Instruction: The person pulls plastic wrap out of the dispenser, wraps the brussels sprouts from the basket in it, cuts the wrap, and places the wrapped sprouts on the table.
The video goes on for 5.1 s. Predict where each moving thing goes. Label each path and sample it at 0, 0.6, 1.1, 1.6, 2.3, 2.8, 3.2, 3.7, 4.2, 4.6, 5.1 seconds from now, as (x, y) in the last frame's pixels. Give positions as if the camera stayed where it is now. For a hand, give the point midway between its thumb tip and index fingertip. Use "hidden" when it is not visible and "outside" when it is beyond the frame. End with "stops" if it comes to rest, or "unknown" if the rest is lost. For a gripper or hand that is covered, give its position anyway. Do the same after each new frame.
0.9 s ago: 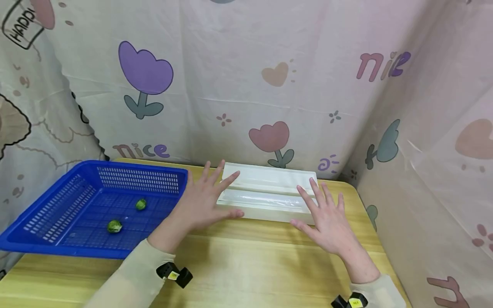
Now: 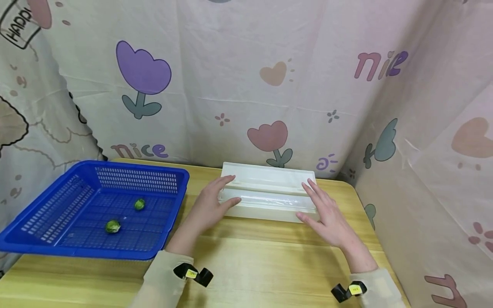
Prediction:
left hand: (232, 187) (231, 192) (232, 195) (232, 196) (230, 194) (230, 198) (229, 193) stops

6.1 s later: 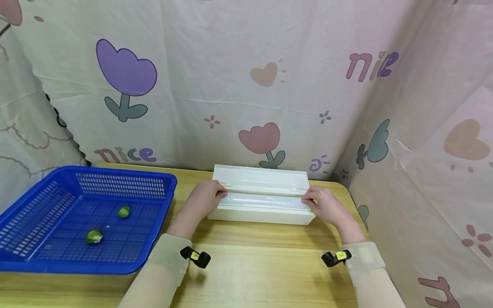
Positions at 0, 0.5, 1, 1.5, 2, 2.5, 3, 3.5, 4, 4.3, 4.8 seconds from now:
left hand: (221, 196) (221, 196) (220, 197) (220, 198) (219, 198) (222, 200) (232, 202) (231, 193) (225, 196) (221, 191) (223, 192)
right hand: (299, 205) (298, 205) (297, 204) (299, 203) (301, 196) (303, 187) (304, 186) (304, 188) (304, 188) (302, 188) (300, 189)

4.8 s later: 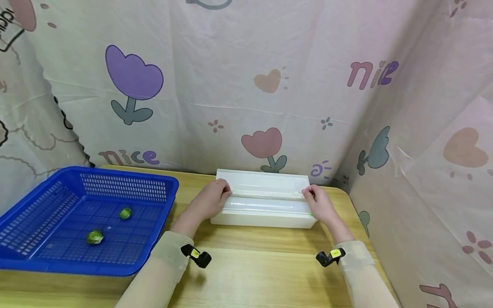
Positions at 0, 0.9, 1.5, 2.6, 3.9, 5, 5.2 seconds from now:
clear plastic wrap: (267, 200) (267, 202) (266, 200) (267, 198) (268, 195) (268, 188) (269, 187)
left hand: (225, 195) (223, 194) (222, 190) (228, 194) (226, 188) (225, 171) (225, 167)
right hand: (301, 194) (300, 204) (301, 196) (303, 190) (306, 186) (314, 176) (316, 174)

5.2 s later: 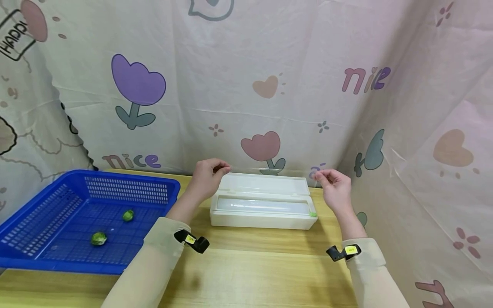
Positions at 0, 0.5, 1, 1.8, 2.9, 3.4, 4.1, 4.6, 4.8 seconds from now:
clear plastic wrap: (268, 187) (270, 182) (271, 177) (273, 179) (273, 204) (270, 224) (265, 240) (264, 243) (263, 244)
left hand: (225, 169) (226, 159) (227, 151) (227, 151) (221, 196) (214, 228) (212, 257) (209, 267) (210, 270)
right hand: (313, 175) (319, 168) (323, 160) (332, 164) (337, 213) (328, 249) (315, 273) (311, 277) (308, 279)

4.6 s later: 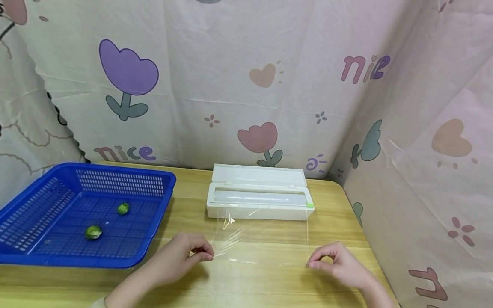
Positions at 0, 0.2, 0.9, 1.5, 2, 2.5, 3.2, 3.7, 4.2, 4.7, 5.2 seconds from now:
left hand: (206, 261) (207, 263) (204, 258) (206, 261) (210, 265) (209, 268) (209, 269) (208, 265) (206, 267) (208, 263) (155, 218)
right hand: (307, 269) (305, 270) (292, 267) (289, 266) (302, 267) (301, 274) (296, 276) (295, 273) (297, 275) stops

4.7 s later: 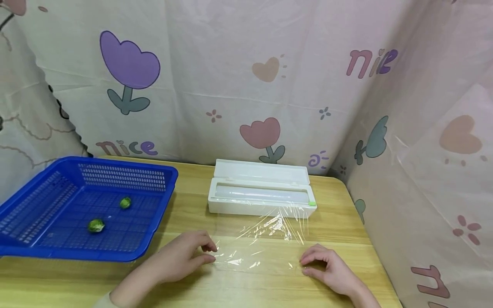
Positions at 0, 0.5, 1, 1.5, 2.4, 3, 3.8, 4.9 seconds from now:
small brussels sprout: (126, 203) (126, 203) (126, 203) (126, 203) (125, 203) (125, 201) (130, 189) (218, 210)
left hand: (210, 258) (157, 214) (117, 175) (118, 175) (122, 201) (118, 202) (126, 189) (213, 211)

